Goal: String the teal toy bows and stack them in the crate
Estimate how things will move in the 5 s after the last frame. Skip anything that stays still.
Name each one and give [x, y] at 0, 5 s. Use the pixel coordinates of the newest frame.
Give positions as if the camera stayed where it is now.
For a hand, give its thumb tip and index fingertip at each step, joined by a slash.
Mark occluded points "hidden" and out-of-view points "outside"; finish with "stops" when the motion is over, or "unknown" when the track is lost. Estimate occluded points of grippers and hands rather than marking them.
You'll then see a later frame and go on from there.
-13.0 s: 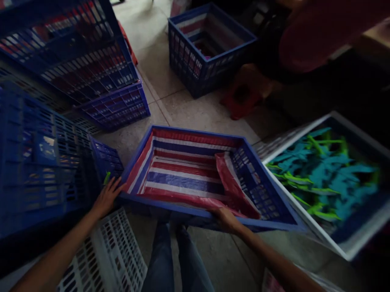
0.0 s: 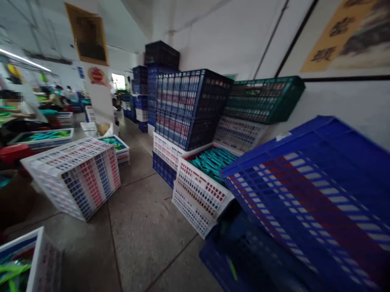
white plastic crate with striped liner: [78, 177] [120, 124]

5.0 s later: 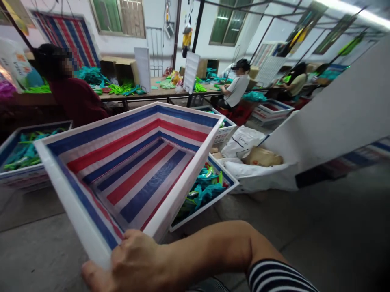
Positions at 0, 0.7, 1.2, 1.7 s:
white plastic crate with striped liner: [134, 172] [178, 174] [174, 175] [174, 175]
right hand: [101, 285]/[92, 269] [174, 233]/[173, 228] [235, 221]/[228, 214] [301, 248]/[290, 246]

